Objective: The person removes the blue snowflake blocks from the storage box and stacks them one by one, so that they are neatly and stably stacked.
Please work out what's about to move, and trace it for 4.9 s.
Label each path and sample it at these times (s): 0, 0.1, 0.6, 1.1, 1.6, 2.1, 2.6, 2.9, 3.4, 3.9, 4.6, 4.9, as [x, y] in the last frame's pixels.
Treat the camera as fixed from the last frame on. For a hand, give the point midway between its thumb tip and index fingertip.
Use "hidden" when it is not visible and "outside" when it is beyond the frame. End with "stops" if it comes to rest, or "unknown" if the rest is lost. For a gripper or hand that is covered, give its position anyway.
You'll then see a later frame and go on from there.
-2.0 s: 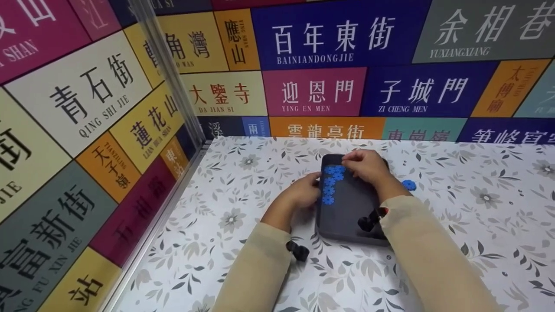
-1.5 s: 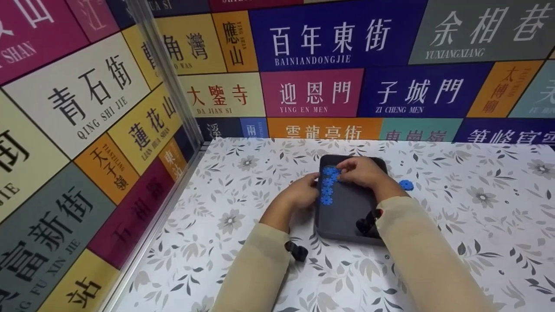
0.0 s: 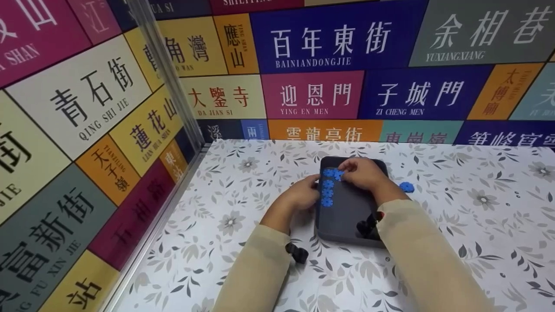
blue snowflake block: [337, 175] [338, 174] [352, 143] [384, 143] [412, 166] [408, 183] stops
right hand: [346, 169] [346, 167] [359, 136] [392, 137] [420, 158] [416, 174] [416, 175] [416, 176] [418, 174] [400, 159] [365, 151] [358, 146]

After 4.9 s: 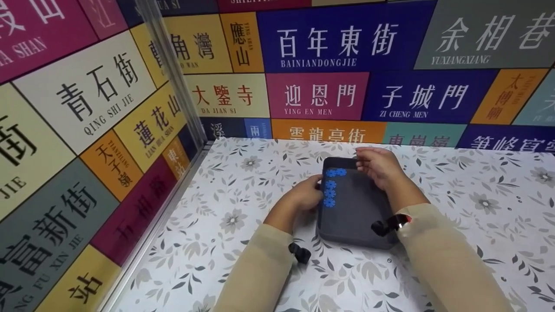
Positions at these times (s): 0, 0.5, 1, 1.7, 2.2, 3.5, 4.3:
blue snowflake block: [341, 172] [341, 172] [341, 172] [341, 172] [340, 172] [344, 157] [402, 160]
right hand: [361, 147] [354, 155] [349, 163] [348, 167] [347, 167] [352, 149] [409, 153]

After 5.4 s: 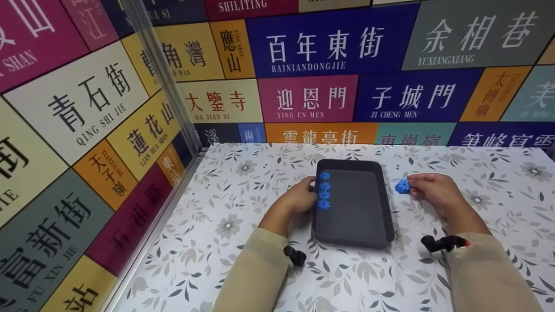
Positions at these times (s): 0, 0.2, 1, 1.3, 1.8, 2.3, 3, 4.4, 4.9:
right hand: [410, 176] [410, 176] [407, 169] [396, 160] [362, 149] [342, 143] [329, 185] [331, 201] [332, 199]

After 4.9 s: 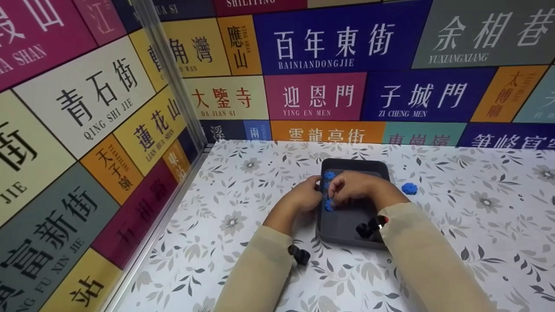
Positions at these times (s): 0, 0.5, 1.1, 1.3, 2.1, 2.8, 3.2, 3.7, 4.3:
blue snowflake block: [330, 205] [329, 192] [353, 162] [368, 163] [413, 184] [410, 186] stops
right hand: [338, 198] [334, 183] [359, 154] [375, 155] [419, 174] [419, 177] [420, 177] [418, 168] [383, 161]

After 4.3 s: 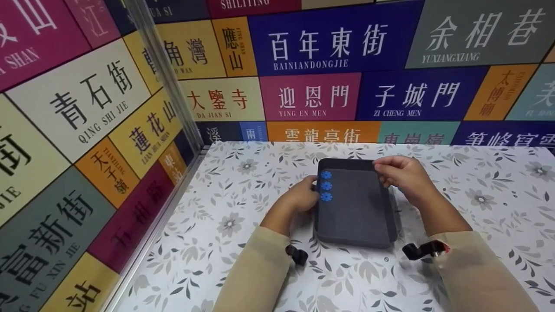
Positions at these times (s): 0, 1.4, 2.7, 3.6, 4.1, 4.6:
blue snowflake block: [326, 197] [326, 197] [326, 197] [330, 191] [327, 172] [337, 167]
right hand: [379, 161] [334, 160] [332, 192] [335, 182] [335, 163] [345, 158]

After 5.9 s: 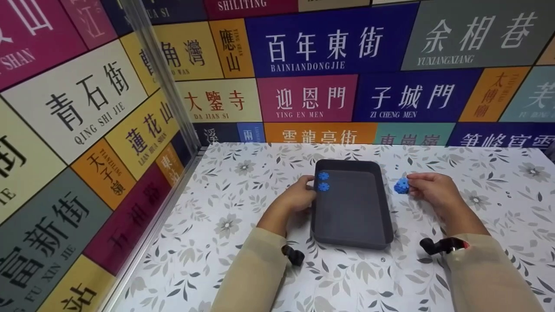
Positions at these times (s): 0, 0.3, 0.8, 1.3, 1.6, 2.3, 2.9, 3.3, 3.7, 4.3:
right hand: [409, 174] [408, 175] [409, 175] [405, 164] [390, 162] [359, 155] [338, 146] [334, 163] [331, 177] [330, 183]

